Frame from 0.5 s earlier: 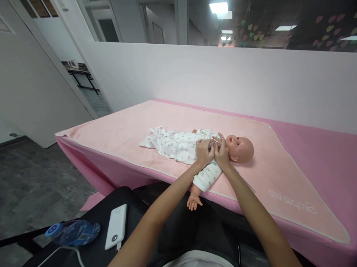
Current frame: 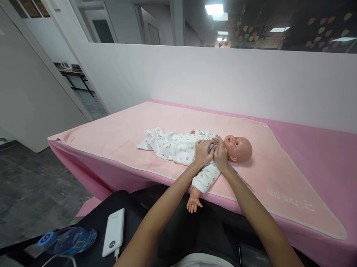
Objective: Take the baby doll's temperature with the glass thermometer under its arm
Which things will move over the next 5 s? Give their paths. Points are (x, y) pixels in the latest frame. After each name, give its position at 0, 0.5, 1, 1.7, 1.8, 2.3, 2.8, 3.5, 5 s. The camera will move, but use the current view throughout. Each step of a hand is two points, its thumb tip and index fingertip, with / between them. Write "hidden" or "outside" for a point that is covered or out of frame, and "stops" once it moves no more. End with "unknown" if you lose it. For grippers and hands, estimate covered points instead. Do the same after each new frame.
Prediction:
left hand: (214, 147)/(217, 145) (215, 146)/(217, 145) (214, 145)/(216, 145) (212, 144)/(213, 142) (212, 144)/(213, 142) (201, 147)/(204, 146) stops
right hand: (216, 146)/(215, 135) (217, 145)/(215, 135) (217, 144)/(215, 136) (216, 145)/(214, 138) (216, 144)/(214, 138) (218, 148)/(210, 140) (207, 148)/(203, 147) (207, 148)/(204, 149) (208, 147)/(205, 144)

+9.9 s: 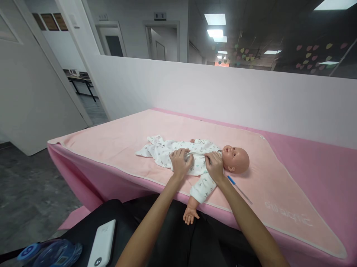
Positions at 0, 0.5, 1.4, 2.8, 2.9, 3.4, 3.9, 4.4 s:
left hand: (191, 155)/(190, 153) (189, 156)/(190, 155) (188, 156)/(189, 155) (187, 154)/(189, 152) (187, 154)/(188, 152) (176, 152)/(177, 146) (205, 153)/(208, 154) (200, 142)/(201, 144)
right hand: (207, 156)/(203, 158) (207, 156)/(203, 158) (207, 156)/(203, 158) (207, 156)/(203, 158) (207, 156)/(203, 158) (208, 156)/(204, 157) (230, 180)/(225, 178) (250, 200)/(249, 199)

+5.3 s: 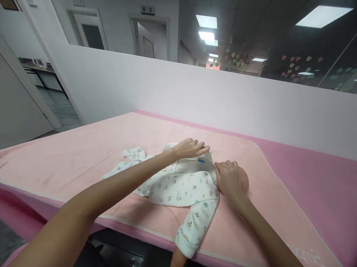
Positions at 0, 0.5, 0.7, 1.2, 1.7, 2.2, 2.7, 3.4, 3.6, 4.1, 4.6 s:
left hand: (199, 147)/(203, 150) (203, 154)/(204, 155) (202, 158)/(204, 160) (184, 175)/(193, 173) (180, 149)/(184, 148) (197, 154)/(192, 158) stops
right hand: (218, 165)/(216, 172) (204, 159)/(203, 166) (209, 161)/(209, 168) (215, 175)/(213, 179) (237, 166)/(234, 163) (243, 165)/(230, 167) (248, 164)/(243, 167) (246, 164)/(240, 167) (246, 164)/(239, 167) (248, 164)/(241, 166) (244, 165)/(234, 169)

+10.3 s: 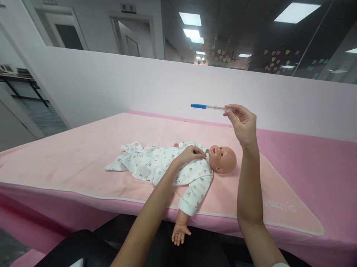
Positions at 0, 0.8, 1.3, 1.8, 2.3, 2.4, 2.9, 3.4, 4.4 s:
glass thermometer with blue end: (211, 108) (213, 106) (213, 107) (226, 172) (221, 186) (230, 190) stops
left hand: (205, 156)/(206, 156) (205, 157)/(205, 156) (204, 156)/(205, 155) (202, 153)/(203, 151) (202, 153)/(203, 152) (201, 153)/(203, 151) (198, 153)/(199, 151) (201, 154)/(201, 154) (199, 157)/(202, 155)
right hand: (228, 111)/(225, 108) (228, 111)/(225, 110) (229, 112)/(226, 110) (240, 177)/(237, 174) (225, 179)/(221, 175) (208, 167)/(204, 166) (203, 158)/(197, 156) (202, 157)/(199, 155) (201, 157)/(201, 154)

